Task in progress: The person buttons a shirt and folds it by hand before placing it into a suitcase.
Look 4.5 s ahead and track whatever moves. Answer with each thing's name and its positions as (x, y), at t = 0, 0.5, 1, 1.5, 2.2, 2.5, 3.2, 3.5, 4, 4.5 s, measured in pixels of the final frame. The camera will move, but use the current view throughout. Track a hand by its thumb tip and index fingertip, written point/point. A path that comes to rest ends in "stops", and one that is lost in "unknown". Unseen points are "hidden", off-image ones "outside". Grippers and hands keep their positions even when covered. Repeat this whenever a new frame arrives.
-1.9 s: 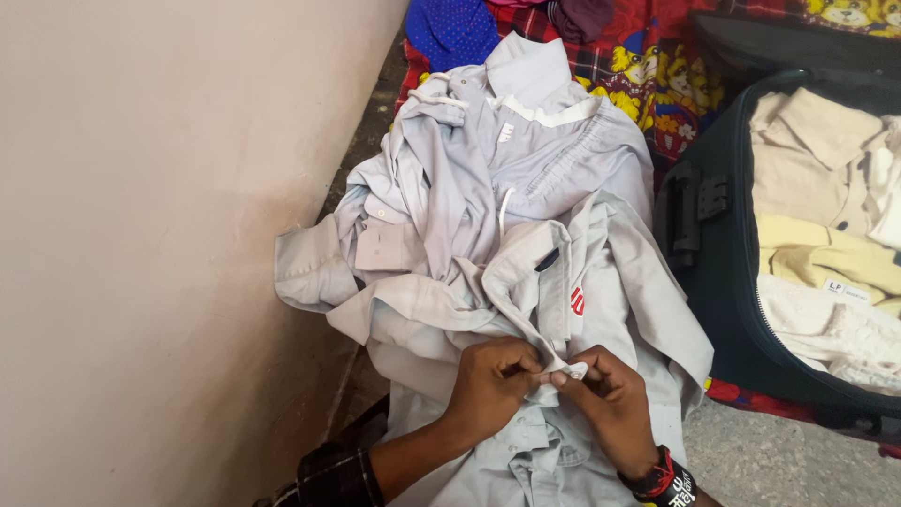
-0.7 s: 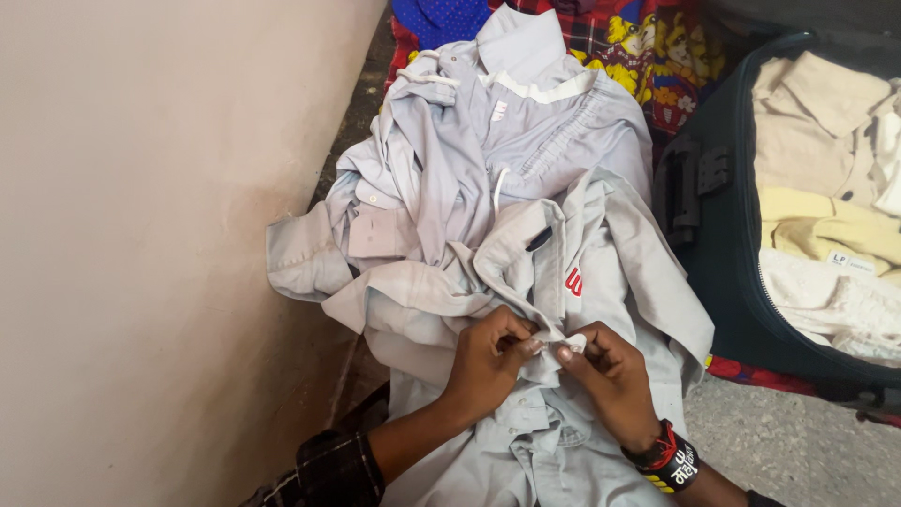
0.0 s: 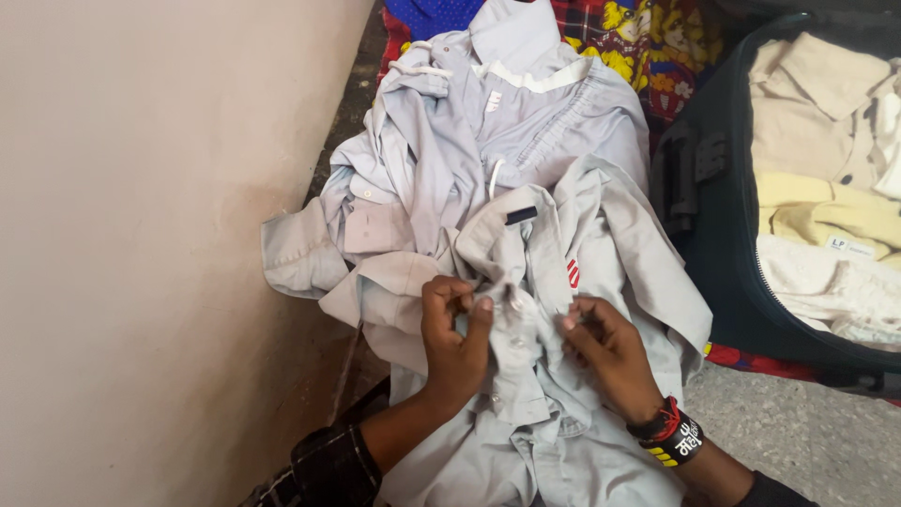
left hand: (484, 302)/(470, 288) (544, 340)/(532, 311) (522, 331)/(519, 288) (527, 337)/(519, 292) (543, 341)/(535, 331) (548, 342)/(535, 334) (543, 348)/(524, 352) (549, 354)/(527, 353) (541, 352)/(521, 345) (548, 355)/(527, 347)
right hand: (566, 323)/(562, 312) (554, 348)/(545, 327) (562, 334)/(565, 295) (558, 335)/(564, 317) (559, 341)/(562, 333) (565, 335)/(565, 328) (566, 331)/(558, 331) (570, 327)/(564, 329) (552, 348)/(548, 344) (562, 340)/(557, 341)

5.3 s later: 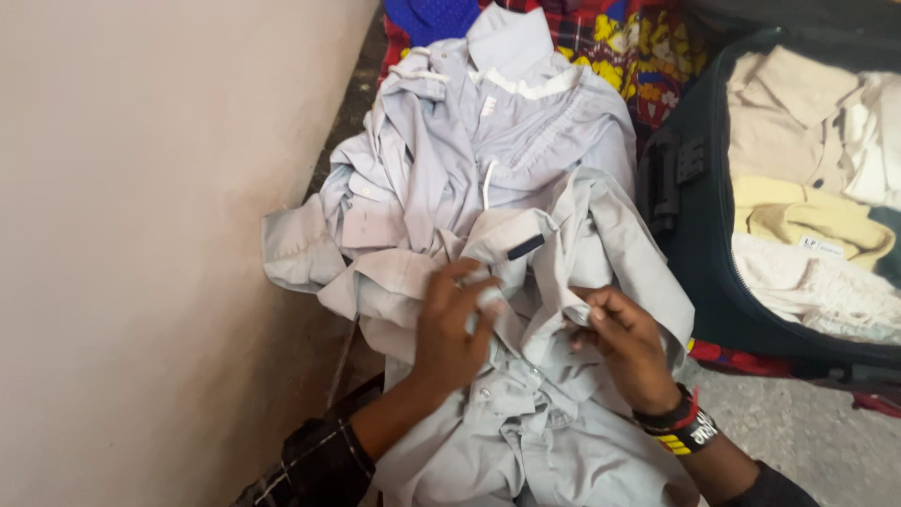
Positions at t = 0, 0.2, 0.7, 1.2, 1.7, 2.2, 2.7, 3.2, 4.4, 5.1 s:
light grey shirt with red Erb logo: (524, 338) (516, 347) (513, 335) (505, 321) (490, 255) (479, 232) (483, 240) (493, 244) (496, 263) (481, 271)
left hand: (493, 305)/(490, 288) (455, 281)/(450, 262) (521, 357)/(518, 325) (376, 303)/(377, 293) (424, 30)/(423, 48) (391, 212)/(378, 178) (359, 285)/(342, 275) (293, 239)/(297, 241) (421, 209)/(406, 186) (521, 322)/(509, 319)
right hand: (596, 311)/(579, 311) (627, 320)/(615, 326) (603, 353)/(607, 308) (687, 363)/(672, 358) (662, 30)/(637, 55) (541, 253)/(534, 209) (539, 364)/(529, 326) (542, 385)/(533, 353) (576, 302)/(595, 259) (552, 344)/(558, 332)

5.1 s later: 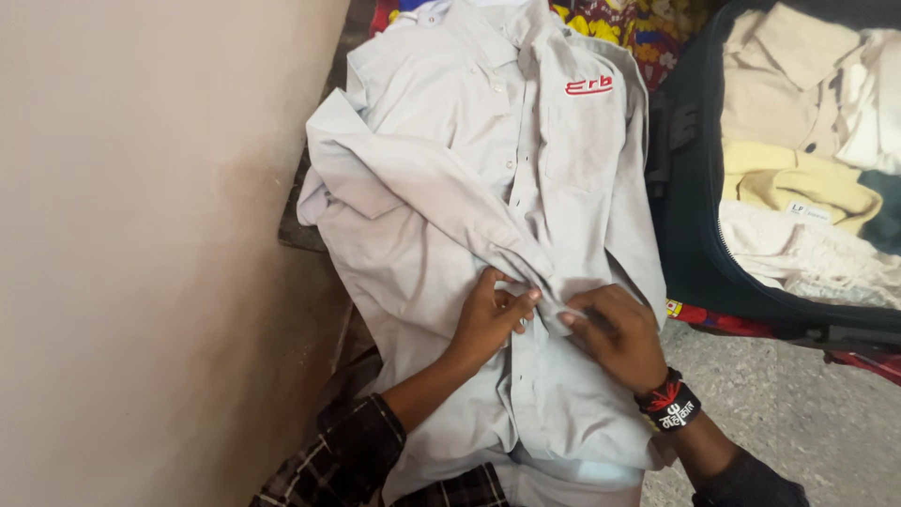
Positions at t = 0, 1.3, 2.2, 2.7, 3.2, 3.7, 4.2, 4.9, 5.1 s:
light grey shirt with red Erb logo: (493, 239) (498, 235) (503, 236) (500, 224) (493, 171) (485, 171) (491, 198) (496, 217) (499, 219)
left hand: (534, 292)/(521, 289) (387, 226)/(344, 210) (337, 249)/(301, 220) (346, 64)/(309, 43) outside (417, 161)/(408, 138) (401, 284)/(381, 264) (309, 375)/(305, 341) (291, 322)/(278, 256)
right hand: (567, 315)/(574, 303) (642, 331)/(660, 309) (679, 330)/(686, 332) (642, 109)/(647, 100) outside (619, 196)/(604, 139) (641, 368)/(674, 346) (681, 419)/(683, 397) (709, 405)/(685, 374)

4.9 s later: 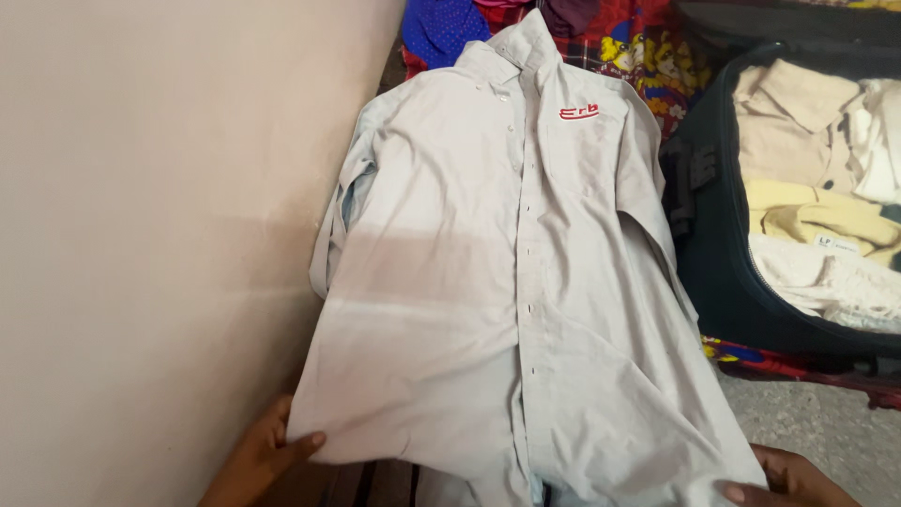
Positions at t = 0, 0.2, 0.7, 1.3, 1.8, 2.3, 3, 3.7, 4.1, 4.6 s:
light grey shirt with red Erb logo: (507, 268) (509, 268) (511, 195) (513, 194) (507, 192) (488, 189) (491, 188) (497, 175) (490, 188) (488, 208)
left hand: (321, 435)/(318, 398) (306, 377)/(294, 311) (444, 255)/(409, 208) (536, 310)/(547, 272) (543, 319)/(549, 276) (416, 272)/(413, 265) (304, 252)/(305, 257) (516, 280)/(493, 241) (518, 289)/(497, 244) (562, 376)/(577, 342)
right hand: (718, 477)/(718, 453) (746, 459)/(716, 425) (663, 306)/(656, 277) (698, 390)/(690, 377) (743, 229)/(777, 191) (516, 270)/(522, 236) (512, 267)/(517, 238) (514, 282)/(516, 241) (547, 345)/(542, 302) (613, 376)/(591, 324)

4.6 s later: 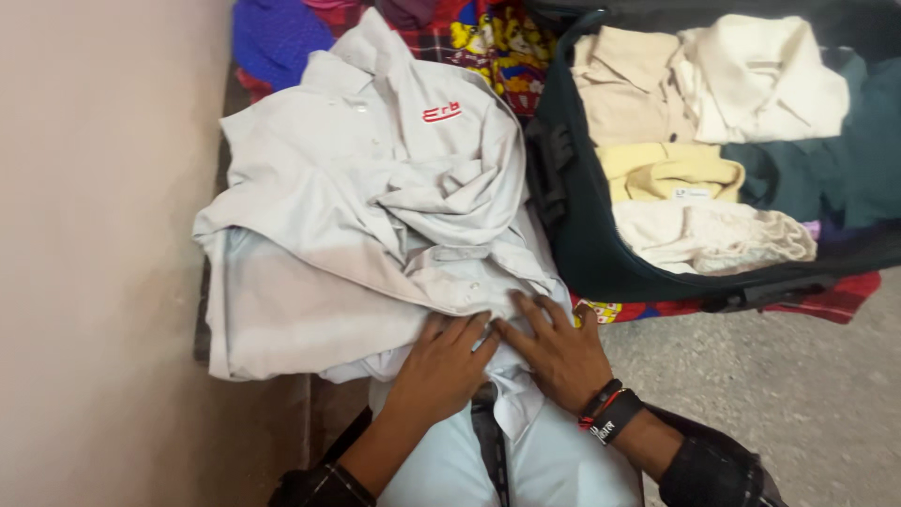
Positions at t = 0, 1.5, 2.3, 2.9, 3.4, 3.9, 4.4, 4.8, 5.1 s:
light grey shirt with red Erb logo: (380, 218) (388, 209) (369, 193) (366, 184) stops
cream white collared shirt: (763, 82) (763, 82) (763, 82) (779, 88) (794, 70) (793, 71) (824, 59) outside (711, 48)
left hand: (484, 373)/(491, 336) (489, 348)/(497, 313) (568, 287)/(564, 264) (745, 151)/(734, 131) (742, 139)/(736, 121) (732, 132)/(737, 122) (735, 136)/(738, 121) (717, 128)/(711, 107) (519, 160)/(527, 143)
right hand: (533, 357)/(501, 314) (508, 376)/(507, 308) (618, 262)/(637, 227) (809, 107)/(844, 108) (806, 79)/(846, 83) (788, 85)/(843, 88) (825, 82)/(891, 64) (887, 77)/outside (769, 58)/(838, 38)

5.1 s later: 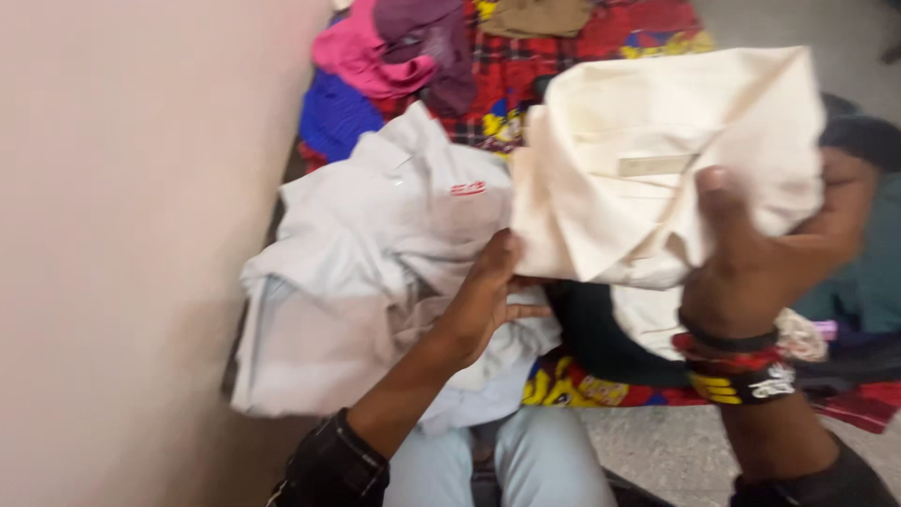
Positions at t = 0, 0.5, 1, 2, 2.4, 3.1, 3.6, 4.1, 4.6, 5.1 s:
cream white collared shirt: (662, 169) (446, 270) (434, 286) (470, 414) (477, 454) (492, 496) (484, 503) (480, 468) (479, 397) (477, 396)
left hand: (514, 246)/(525, 228) (397, 312)/(400, 300) (390, 296)/(371, 283) (416, 503)/(440, 492) outside (431, 481)/(448, 431) (433, 445)/(445, 433) (413, 422)/(427, 404) (462, 423)/(448, 368) (463, 418)/(448, 368)
right hand: (714, 178)/(773, 164) (486, 293)/(507, 263) (483, 296)/(499, 272) (567, 467)/(530, 442) outside/(535, 493) (541, 476)/(509, 423) (526, 474)/(524, 419) (558, 431)/(544, 405) (515, 402)/(520, 343) (516, 403)/(522, 344)

